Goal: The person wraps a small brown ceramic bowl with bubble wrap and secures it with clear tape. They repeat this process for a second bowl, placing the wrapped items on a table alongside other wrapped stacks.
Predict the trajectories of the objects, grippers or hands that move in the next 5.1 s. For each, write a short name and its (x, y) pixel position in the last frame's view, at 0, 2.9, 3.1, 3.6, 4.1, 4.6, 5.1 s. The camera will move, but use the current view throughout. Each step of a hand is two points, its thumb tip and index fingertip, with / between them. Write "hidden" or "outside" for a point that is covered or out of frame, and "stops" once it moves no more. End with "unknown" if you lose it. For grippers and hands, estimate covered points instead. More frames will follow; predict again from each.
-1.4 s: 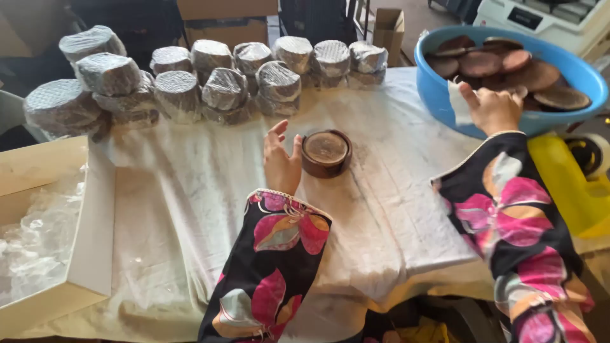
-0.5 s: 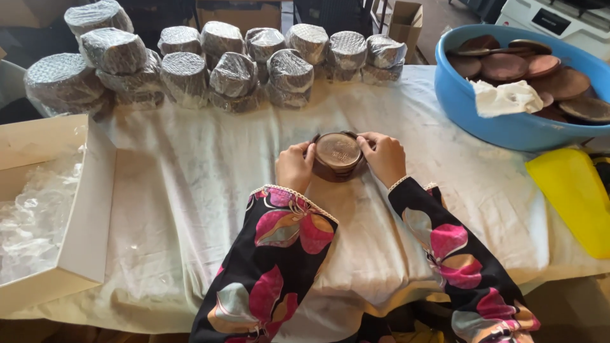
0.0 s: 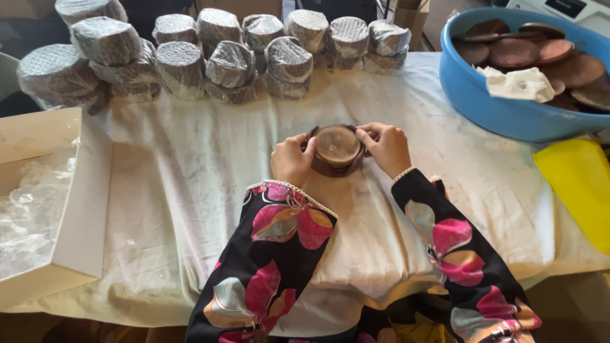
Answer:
round brown coaster set: (336, 149) (346, 160) stops
whitish bubble wrap piece: hidden outside outside outside (475, 201) (337, 162) (319, 147)
right hand: (359, 130)/(359, 130) outside outside outside (522, 187)/(531, 145) (371, 139)/(372, 125) (336, 157)/(337, 130)

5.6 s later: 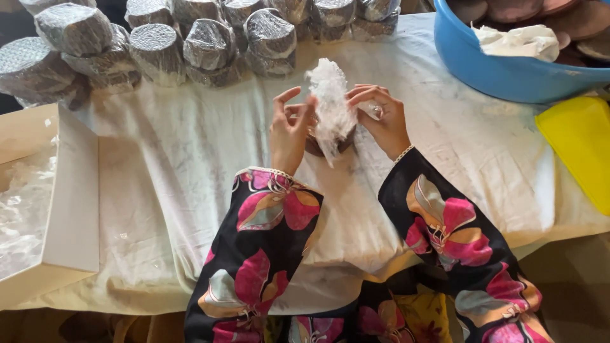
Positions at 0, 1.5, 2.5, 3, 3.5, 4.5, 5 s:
whitish bubble wrap piece: (331, 107) (359, 121) outside hidden hidden hidden hidden
left hand: (301, 97)/(300, 91) (336, 120)/(322, 94) (282, 119)/(284, 112) unknown
right hand: (356, 113)/(353, 102) (390, 97)/(396, 67) outside outside outside outside outside

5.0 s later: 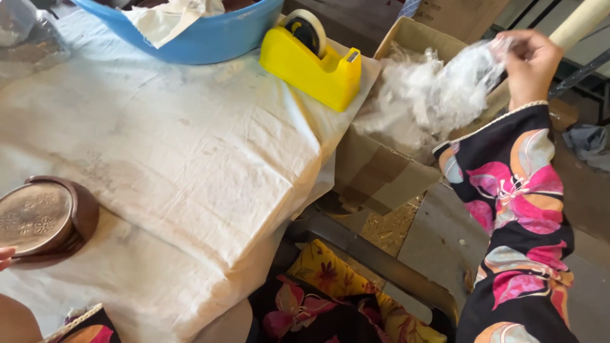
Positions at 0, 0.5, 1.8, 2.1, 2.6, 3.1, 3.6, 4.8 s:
clear bubble wrap sheet: (457, 88) (503, 66) (354, 122) (319, 125) (310, 128) (304, 131) (267, 134) (207, 172)
crumpled plastic wrap clump: (400, 100) (404, 101) (430, 133) (465, 109) (411, 115) (439, 84) (403, 82) (414, 94)
right hand: (489, 50)/(494, 42) (591, 19)/outside (450, 112)/(446, 100) (493, 101)/(489, 95) (412, 122)/(402, 104) (414, 85)/(428, 76) (419, 83)/(412, 77) (415, 110)/(417, 109)

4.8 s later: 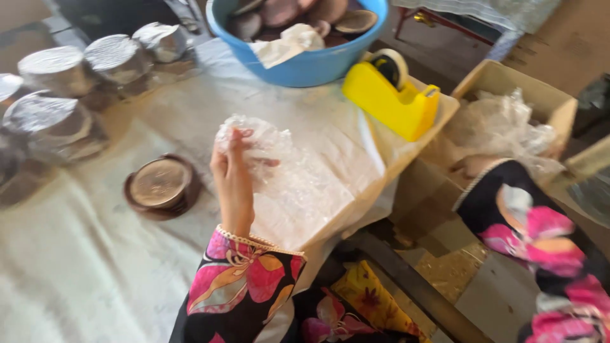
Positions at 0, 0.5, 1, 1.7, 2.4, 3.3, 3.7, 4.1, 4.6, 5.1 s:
clear bubble wrap sheet: (281, 171) (210, 192) (209, 181) (218, 173) (220, 188) (217, 194) (225, 201) (224, 202) (222, 195) (218, 198)
left hand: (232, 133)/(249, 132) (179, 162)/(160, 151) (169, 173)/(137, 161) (184, 196)/(172, 179) (162, 171)/(146, 148) (153, 161)/(153, 158) (179, 171)/(178, 159) (170, 171)/(173, 167) (188, 167)/(162, 181) (159, 171)/(155, 175)
right hand: (491, 145)/(493, 145) (243, 194)/(224, 130) (213, 135)/(207, 134) (216, 113)/(218, 127) (199, 140)/(214, 150) (207, 144)/(203, 148) (202, 159)/(201, 157) (205, 160)/(205, 157) (201, 150)/(208, 151) (202, 154)/(206, 150)

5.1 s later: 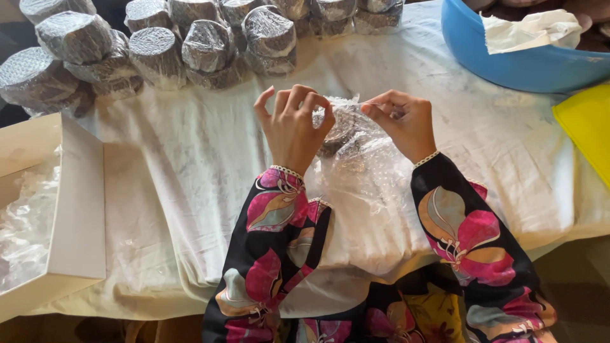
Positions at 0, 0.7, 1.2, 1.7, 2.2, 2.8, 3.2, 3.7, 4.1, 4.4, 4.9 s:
clear bubble wrap sheet: (357, 152) (351, 151) (363, 156) (355, 169) (359, 169) (365, 169) (364, 168) (365, 170) (348, 173) (351, 171) (369, 174)
small clear tape scrap: hidden hidden hidden hidden hidden (361, 86) (363, 94) (356, 93) (364, 87) (369, 82) (379, 75)
left hand: (327, 105)/(323, 107) (300, 86)/(297, 75) (352, 124)/(345, 97) (342, 117)/(337, 112) (347, 120)/(340, 93) (364, 122)/(364, 103) (354, 116)/(353, 112) (350, 113)/(349, 113) (331, 116)/(334, 118) (325, 109)/(319, 111) (361, 128)/(358, 123)
right hand: (366, 107)/(370, 105) (363, 105)/(367, 106) (367, 106)/(368, 108) (351, 119)/(350, 104) (360, 107)/(360, 105) (379, 95)/(377, 95) (375, 100)/(370, 102) (368, 103)/(368, 101) (351, 130)/(351, 123) (357, 138)/(354, 131) (388, 90)/(383, 91)

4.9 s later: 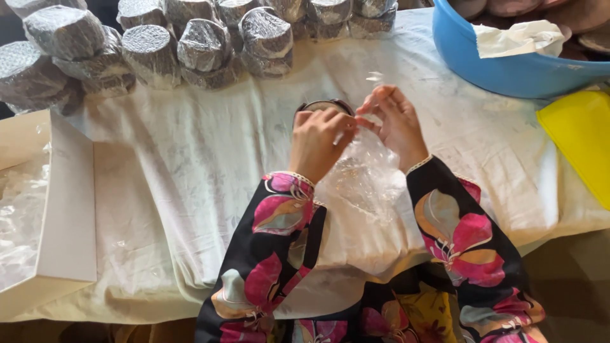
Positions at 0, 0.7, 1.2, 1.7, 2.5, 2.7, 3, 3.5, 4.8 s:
clear bubble wrap sheet: (364, 173) (355, 175) (354, 174) (357, 176) (350, 170) (349, 171) (357, 169) (361, 173) (354, 156)
small clear tape scrap: (375, 77) hidden hidden (331, 103) (45, 129) outside hidden hidden hidden
left hand: (358, 128)/(355, 124) (342, 115)/(344, 102) (340, 115)/(333, 96) (330, 107)/(329, 95) (48, 119)/(36, 115) outside (32, 150)/(15, 152) (355, 141)/(346, 119) (323, 119)/(317, 104)
right hand: (383, 93)/(378, 94) (357, 114)/(345, 112) (345, 119)/(343, 113) (351, 123)/(340, 109) (349, 112)/(344, 105) (345, 112)/(340, 107) (353, 109)/(349, 103) (374, 104)/(363, 102) (390, 102)/(397, 85)

